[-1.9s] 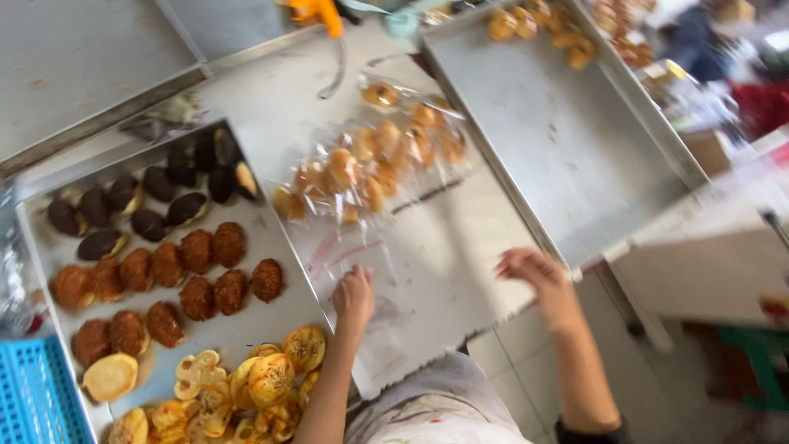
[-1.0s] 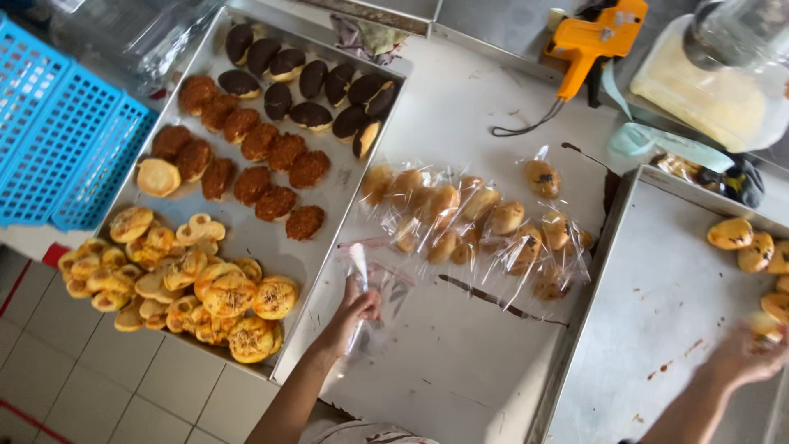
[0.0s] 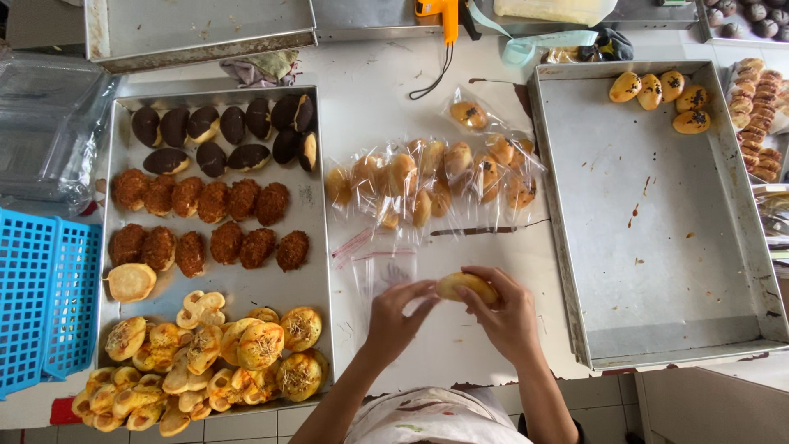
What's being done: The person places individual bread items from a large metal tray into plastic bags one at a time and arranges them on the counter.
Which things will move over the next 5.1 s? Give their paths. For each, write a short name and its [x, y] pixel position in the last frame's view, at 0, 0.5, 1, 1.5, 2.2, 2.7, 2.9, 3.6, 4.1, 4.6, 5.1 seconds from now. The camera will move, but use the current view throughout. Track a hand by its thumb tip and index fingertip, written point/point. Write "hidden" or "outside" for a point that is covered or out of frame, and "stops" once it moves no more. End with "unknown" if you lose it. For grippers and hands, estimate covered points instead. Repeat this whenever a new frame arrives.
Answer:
oval bun with chocolate sprinkles: [466, 289] [435, 296] [473, 141] [486, 128] stops
oval bun with chocolate sprinkles: [625, 88] [625, 88] [625, 88] [625, 88] [625, 88] [620, 87] [624, 95] [513, 279] [498, 309] [470, 313] [449, 308]
clear plastic bag: [419, 300] [429, 297] [473, 144] [486, 133] stops
clear plastic bag: hidden hidden [385, 284] [402, 282] [474, 271] [434, 296] [419, 288] [446, 287] [441, 308] stops
left hand: [438, 301]/[433, 283] [437, 304]/[433, 274] [398, 301]/[376, 295] [402, 297]/[403, 292] [438, 278]/[453, 259] [422, 276]/[423, 276] [424, 272]/[415, 279] [451, 280]/[456, 279] [457, 307]/[449, 300] [453, 319]/[444, 293] [462, 318]/[449, 278]
right hand: [461, 290]/[464, 270] [442, 293]/[443, 274] [500, 136]/[493, 119] [439, 280]/[439, 236] [505, 276]/[507, 253] [620, 93]/[647, 76] [607, 98]/[643, 90] [500, 289]/[484, 269] [476, 309]/[495, 288] [453, 312]/[468, 297] [446, 312]/[438, 300]

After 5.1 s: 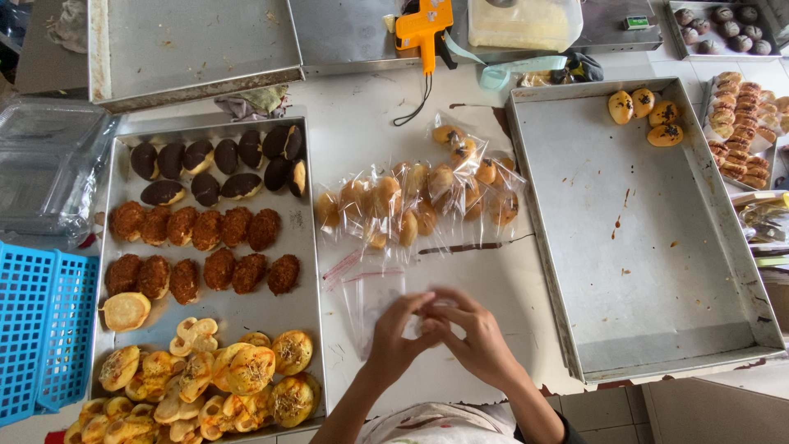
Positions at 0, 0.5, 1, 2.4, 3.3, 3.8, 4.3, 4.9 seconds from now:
oval bun with chocolate sprinkles: [434, 321] [499, 112] [496, 131] stops
oval bun with chocolate sprinkles: [620, 107] [620, 107] [614, 109] [413, 304] hidden hidden hidden hidden
oval bun with chocolate sprinkles: [664, 136] [664, 136] [664, 136] [664, 136] [668, 132] [537, 224] [440, 303] [455, 312]
clear plastic bag: [429, 321] [498, 113] [496, 135] stops
clear plastic bag: hidden [377, 297] [373, 316] [401, 307] hidden hidden hidden hidden
clear plastic bag: hidden hidden hidden hidden [386, 284] [412, 296] [387, 300] [412, 316]
left hand: [449, 332]/[434, 292] [401, 295]/[389, 289] [355, 308]/[361, 304] [425, 317]/[401, 283] [396, 290]/[387, 294] [385, 294]/[395, 295] [396, 299]/[398, 295] [412, 317]/[409, 308]
right hand: [431, 326]/[423, 314] [508, 139]/[503, 116] [594, 124]/[633, 107] [423, 309]/[419, 291] [647, 128]/[677, 117] [545, 235]/[543, 220] [437, 313]/[442, 294] [443, 310]/[450, 291]

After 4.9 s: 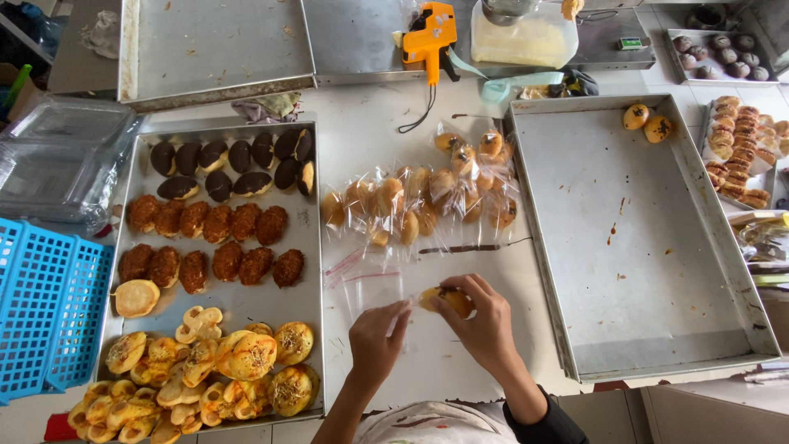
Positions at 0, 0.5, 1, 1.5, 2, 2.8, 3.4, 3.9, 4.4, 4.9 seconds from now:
oval bun with chocolate sprinkles: [446, 301] [449, 303] [450, 295] [435, 300] [432, 302] [422, 149] stops
oval bun with chocolate sprinkles: [635, 117] [635, 117] [635, 117] [635, 117] [635, 117] [635, 117] [635, 116] [564, 206] [437, 278] [401, 298]
clear plastic bag: [407, 308] [414, 314] [418, 311] [421, 306] [420, 303] [416, 150] stops
clear plastic bag: hidden hidden hidden hidden hidden [381, 297] [381, 323] [410, 288] [387, 290] [381, 325]
left hand: [407, 312]/[405, 302] [419, 318]/[414, 309] [424, 318]/[417, 305] [427, 314]/[420, 290] [426, 309]/[409, 270] [385, 294]/[382, 289] [371, 312]/[370, 312] [398, 288]/[396, 288] [373, 300]/[372, 299] [372, 322]/[365, 314]
right hand: [435, 301]/[443, 284] [443, 294]/[453, 287] [446, 281]/[454, 281] [432, 293]/[437, 283] [430, 287]/[432, 283] [491, 146]/[484, 130] [620, 125]/[630, 112] [582, 211]/[575, 199] [451, 282]/[442, 268] [413, 310]/[409, 290]

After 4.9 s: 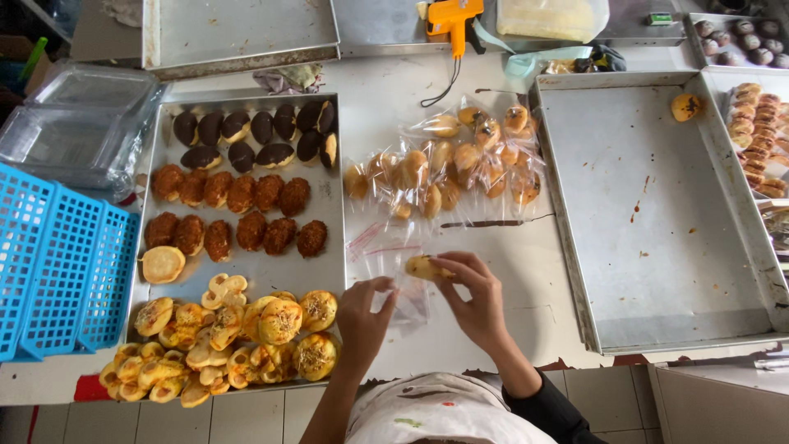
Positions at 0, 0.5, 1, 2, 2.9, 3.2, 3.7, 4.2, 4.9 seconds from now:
oval bun with chocolate sprinkles: [427, 268] [419, 294] [447, 171] [468, 127] [468, 127] [468, 127] [468, 127] hidden hidden
oval bun with chocolate sprinkles: [687, 107] [687, 107] [687, 107] [690, 109] [466, 270] [458, 301] [446, 326] [486, 231] [500, 169]
clear plastic bag: [402, 296] [411, 297] [447, 173] [468, 133] [468, 133] [468, 133] [468, 133] hidden hidden
clear plastic bag: hidden hidden [402, 267] [400, 283] [419, 314] [413, 330] [432, 332] [477, 230] [494, 171]
left hand: [396, 291]/[388, 284] [425, 305]/[419, 275] [435, 257]/[411, 248] [398, 271]/[394, 267] [433, 296]/[433, 297] [420, 305]/[426, 313] [422, 300]/[443, 301] [395, 283]/[389, 274] [399, 274]/[394, 277]
right hand: [439, 280]/[435, 260] [424, 291]/[429, 280] [465, 162]/[459, 141] [677, 114]/[697, 101] [472, 291]/[467, 257] [464, 315]/[451, 285] [462, 321]/[438, 304] [482, 219]/[488, 222] [503, 185]/[508, 165]

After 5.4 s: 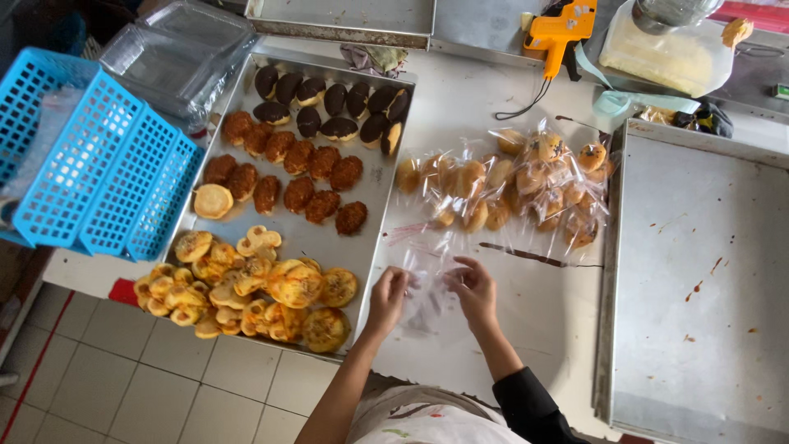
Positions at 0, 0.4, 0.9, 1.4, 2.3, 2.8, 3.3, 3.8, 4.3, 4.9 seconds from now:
brown floss-coated bun: [350, 218] [350, 218] [350, 218] [336, 237] [362, 248] [359, 253] [339, 242] [331, 233] [324, 217] [368, 177]
clear plastic bag: [427, 281] [394, 289] [308, 264] [254, 224] [313, 248] [332, 253] [339, 234] [330, 225] [329, 210] [368, 177]
left hand: [405, 275]/[408, 279] [372, 276]/[388, 280] [287, 264]/[295, 261] [241, 239]/[236, 234] [350, 265]/[340, 245] [345, 260]/[342, 246] [312, 271]/[307, 240] [343, 249]/[356, 237] [294, 231]/[337, 230] [354, 264]/[357, 260]
right hand: [446, 278]/[454, 258] [394, 280]/[409, 248] [365, 223]/[353, 184] [346, 248]/[343, 209] [362, 265]/[373, 200] [354, 267]/[368, 206] [339, 263]/[352, 226] [344, 260]/[344, 225] [324, 239]/[318, 233] [372, 142]/[371, 153]

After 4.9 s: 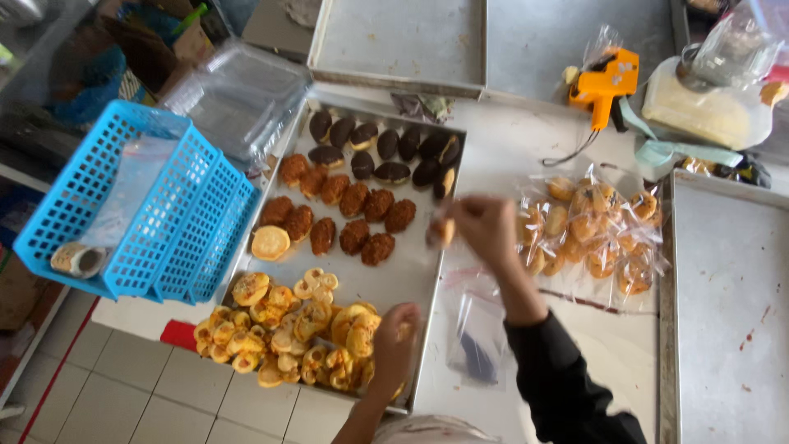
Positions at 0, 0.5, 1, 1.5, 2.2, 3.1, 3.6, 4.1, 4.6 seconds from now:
brown floss-coated bun: [440, 231] [472, 191] stops
brown floss-coated bun: [377, 248] [377, 248] [377, 248] [377, 248] [377, 248] [398, 287] [426, 319] [427, 304] [403, 296]
clear plastic bag: [440, 231] [472, 197] stops
clear plastic bag: hidden [477, 319] [463, 327] [409, 308] [348, 328] [353, 316] [396, 319] [413, 289] [389, 291]
left hand: [418, 316]/[416, 310] [477, 331]/[473, 323] [452, 333]/[435, 308] [404, 318]/[403, 310] [341, 313]/[337, 302] [358, 302]/[356, 294] [397, 314]/[397, 307] [386, 313]/[360, 289] [387, 292]/[406, 289]
right hand: [451, 199]/[448, 209] [474, 235]/[482, 214] [463, 333]/[465, 311] [416, 322]/[418, 302] [388, 277]/[382, 259] [397, 308]/[420, 247] [425, 340]/[441, 268] [424, 320]/[438, 287] [413, 320]/[421, 273]

